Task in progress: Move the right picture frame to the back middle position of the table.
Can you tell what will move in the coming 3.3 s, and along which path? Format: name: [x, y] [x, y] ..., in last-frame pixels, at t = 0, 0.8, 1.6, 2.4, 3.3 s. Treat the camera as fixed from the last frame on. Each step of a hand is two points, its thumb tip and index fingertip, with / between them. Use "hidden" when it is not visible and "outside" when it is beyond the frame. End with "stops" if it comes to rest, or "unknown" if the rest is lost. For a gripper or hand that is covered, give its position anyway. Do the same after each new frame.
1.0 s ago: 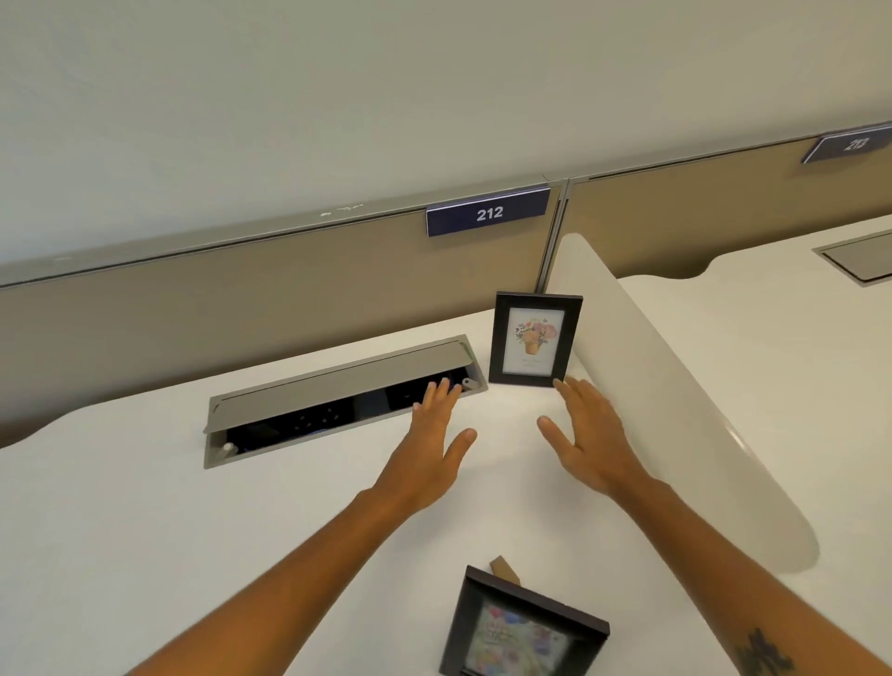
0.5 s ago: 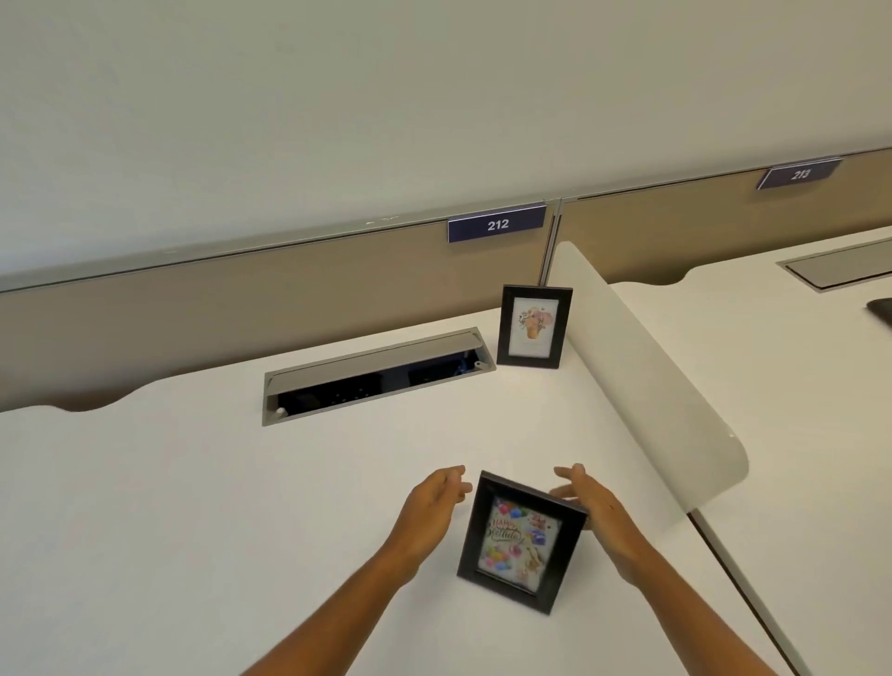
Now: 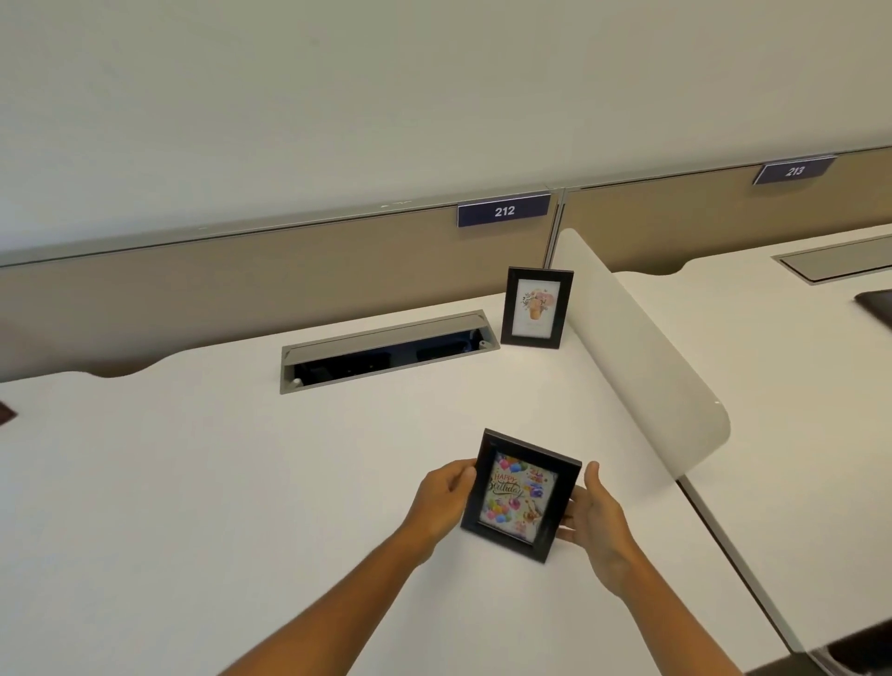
black picture frame with birthday print: [520, 495] [486, 505] [287, 479] [222, 379] [235, 351]
left hand: [469, 467]/[482, 462] [436, 483]/[443, 494] [209, 478]/[225, 480] [160, 370]/[171, 377] [178, 340]/[183, 346]
right hand: [590, 462]/[540, 484] [544, 459]/[499, 471] [321, 418]/[289, 441] [226, 307]/[222, 343] [246, 294]/[239, 326]

